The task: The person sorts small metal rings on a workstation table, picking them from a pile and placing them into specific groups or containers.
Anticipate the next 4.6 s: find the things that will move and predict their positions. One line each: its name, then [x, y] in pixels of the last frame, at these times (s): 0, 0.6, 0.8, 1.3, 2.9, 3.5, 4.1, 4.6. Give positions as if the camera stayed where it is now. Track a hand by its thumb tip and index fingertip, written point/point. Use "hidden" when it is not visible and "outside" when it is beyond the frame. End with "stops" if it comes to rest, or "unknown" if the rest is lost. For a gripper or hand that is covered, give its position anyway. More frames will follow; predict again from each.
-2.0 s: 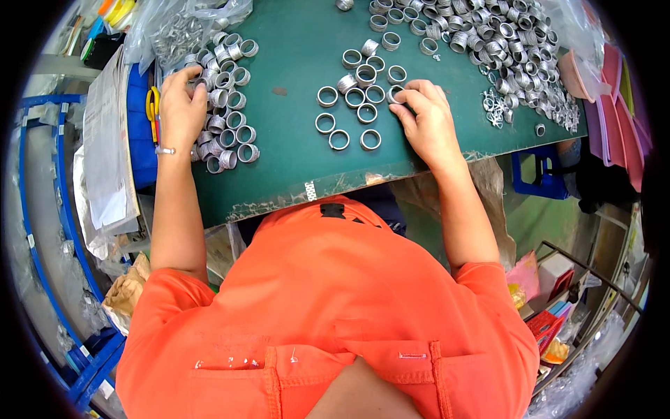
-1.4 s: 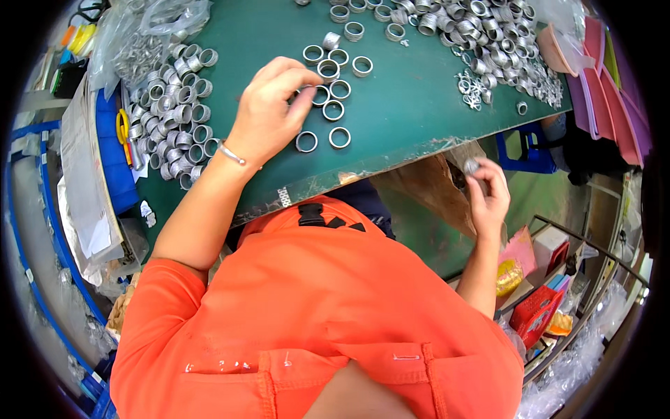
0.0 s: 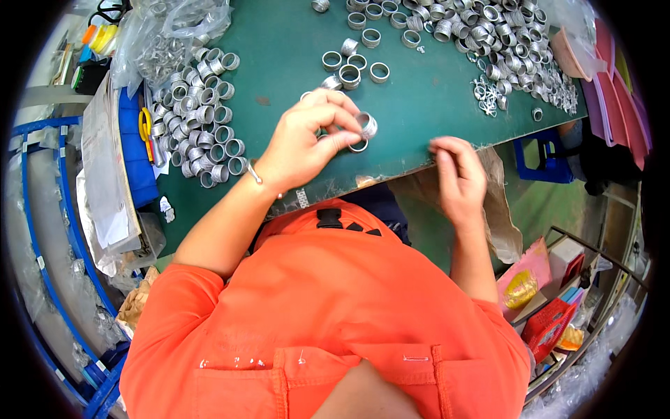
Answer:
silver metal ring: [365, 126] [358, 147] [357, 149] [197, 115] hidden hidden hidden hidden
silver metal ring: [326, 145] [326, 145] [326, 145] [326, 145] [330, 144] [330, 167] hidden hidden
left hand: [352, 141]/[356, 132] [352, 155]/[340, 115] [354, 164]/[343, 117] [204, 115]/[198, 103] [218, 124]/[213, 121] [335, 182]/[333, 149] [242, 139]/[230, 129] [278, 131]/[267, 127]
right hand: [442, 152]/[438, 144] [368, 156]/[380, 124] [381, 146]/[381, 124] [365, 151]/[366, 138] [337, 156]/[342, 147] [347, 155]/[348, 148] [327, 128]/[331, 121] [328, 138]/[316, 121]

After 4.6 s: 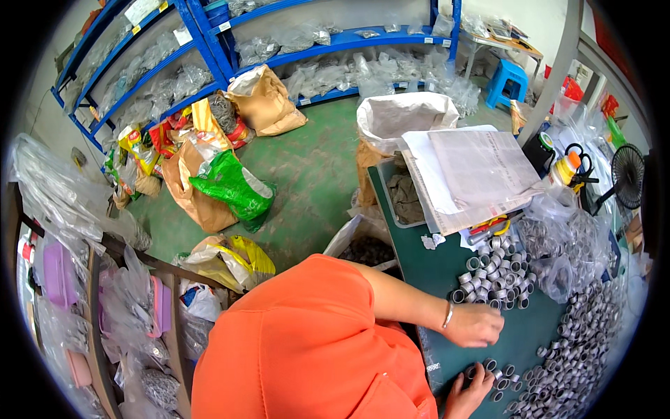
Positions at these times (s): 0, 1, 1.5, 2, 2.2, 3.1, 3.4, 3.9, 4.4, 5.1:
silver metal ring: [471, 372] [478, 377] [473, 374] [491, 323] [486, 284] hidden hidden hidden hidden hidden
silver metal ring: [490, 366] [490, 366] [490, 366] [490, 366] [490, 361] [470, 358] [468, 357] hidden hidden hidden
silver metal ring: [490, 378] [490, 378] [490, 378] hidden hidden [488, 375] [480, 377] [477, 385] hidden hidden
silver metal ring: [498, 372] [498, 372] [498, 372] [498, 372] [498, 372] [498, 372] [498, 372] [498, 372] [498, 372] [483, 379]
left hand: [480, 348]/[485, 342] [468, 369]/[478, 365] [460, 373]/[486, 362] [484, 323]/[498, 318] [486, 286]/[495, 281] [462, 352]/[473, 358] [458, 358]/[474, 357] [480, 309]/[489, 310] [478, 352]/[487, 353] [511, 313]/[517, 312]
right hand: [467, 375]/[478, 366] [466, 380]/[490, 380] [462, 381]/[478, 376] [475, 378]/[484, 373] [482, 366]/[489, 364] [479, 379]/[486, 381] [471, 381]/[477, 384] [469, 393]/[488, 390] [484, 375]/[490, 374] [483, 379]/[486, 374]

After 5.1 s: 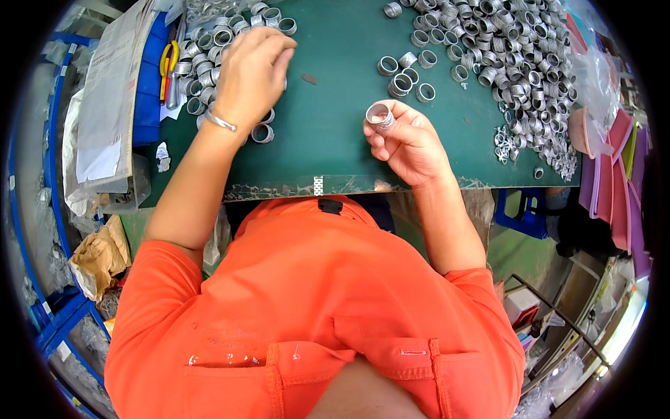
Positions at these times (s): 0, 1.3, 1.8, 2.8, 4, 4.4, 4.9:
silver metal ring: [401, 84] [400, 117] hidden hidden hidden hidden hidden
silver metal ring: hidden [400, 89] [400, 89] [347, 98] hidden hidden hidden
silver metal ring: [425, 92] [425, 92] [425, 92] [425, 92] [398, 123] [397, 142] [375, 133]
left hand: [286, 53]/[288, 43] [351, 97]/[359, 79] [341, 90]/[340, 75] [354, 111]/[355, 88] [386, 133]/[393, 110] [392, 153]/[386, 143] [376, 142]/[368, 136]
right hand: [377, 117]/[372, 108] [423, 114]/[398, 105] [398, 112]/[398, 103] [404, 109]/[407, 105] [420, 119]/[398, 108] [419, 141]/[413, 131] unknown

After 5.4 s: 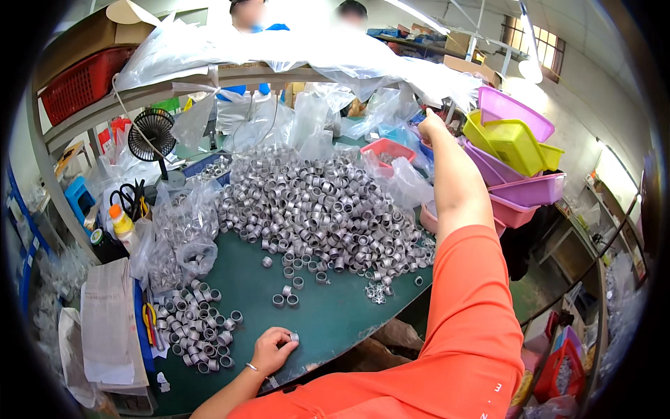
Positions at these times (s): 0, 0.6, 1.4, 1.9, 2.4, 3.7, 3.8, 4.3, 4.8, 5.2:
silver metal ring: [294, 337] [295, 337] [301, 336] [311, 343] [302, 339] [302, 344] [303, 344] [300, 344] stops
silver metal ring: hidden hidden hidden hidden hidden [259, 238] [265, 241] [284, 252] [304, 235] [318, 224]
left hand: [296, 344]/[289, 343] [298, 343]/[288, 340] [302, 344]/[293, 339] [309, 348]/[301, 345] [301, 344]/[293, 341] [303, 350]/[294, 345] [303, 350]/[293, 346] [300, 352]/[291, 346] stops

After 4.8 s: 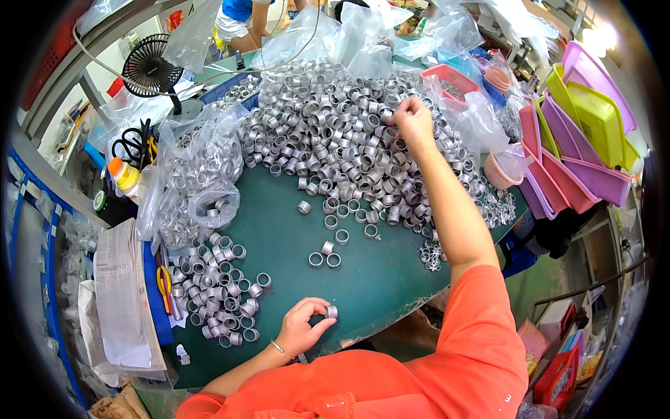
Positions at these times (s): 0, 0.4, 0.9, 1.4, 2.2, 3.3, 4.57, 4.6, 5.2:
silver metal ring: [332, 312] [330, 312] [333, 312] [332, 312] [333, 312] [330, 310] [332, 309] [331, 309] [331, 290]
silver metal ring: [353, 178] [372, 163] [393, 146] [386, 203] hidden hidden hidden hidden hidden
silver metal ring: hidden hidden [388, 114] [384, 182] hidden hidden hidden hidden hidden
left hand: [332, 320]/[324, 313] [331, 322]/[322, 315] [333, 320]/[324, 315] [331, 320]/[322, 315] [333, 321]/[324, 315] [327, 318]/[319, 313] [328, 318]/[320, 312] [329, 318]/[320, 312] [331, 296]/[327, 287]
right hand: [391, 113]/[393, 112] [379, 111]/[381, 105] [387, 120]/[386, 117] [390, 172]/[378, 175] [416, 89]/[414, 83] [404, 321]/[404, 319] [458, 255]/[456, 249] [456, 265]/[454, 260] [398, 236]/[399, 232]

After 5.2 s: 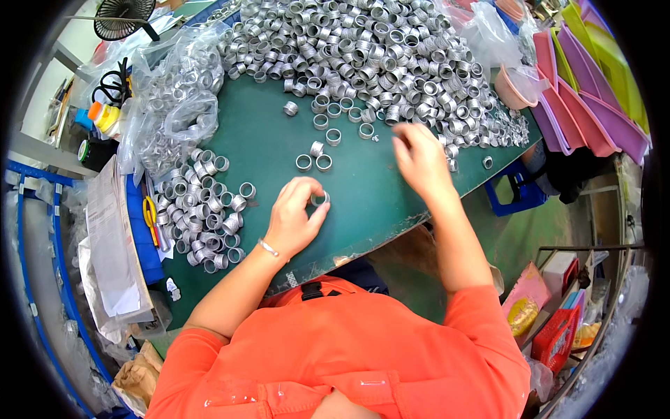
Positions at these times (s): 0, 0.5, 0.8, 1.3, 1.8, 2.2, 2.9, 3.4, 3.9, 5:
silver metal ring: [320, 198] [321, 185] [321, 185] [321, 185] [327, 155] hidden hidden hidden hidden hidden
silver metal ring: hidden [363, 117] [351, 116] [448, 234] hidden hidden hidden hidden hidden hidden
bunch of silver metal rings: hidden hidden hidden hidden hidden [274, 49] [278, 48] [283, 73] [311, 107] [302, 103]
left hand: [322, 207]/[317, 196] [312, 183]/[308, 174] [304, 170]/[299, 158] [312, 185]/[300, 155] [319, 162]/[311, 129] [250, 80]/[232, 64] [258, 40]/[251, 50] [268, 62]/[254, 67] [307, 95]/[289, 89] [281, 96]/[261, 85]
right hand: [397, 138]/[398, 134] [364, 120]/[368, 122] [355, 127]/[353, 127] [452, 225]/[455, 224] [331, 165]/[328, 137] [305, 93]/[305, 82] [283, 34]/[290, 15] [286, 88]/[281, 64] [317, 127]/[312, 92] [306, 22]/[305, 19]

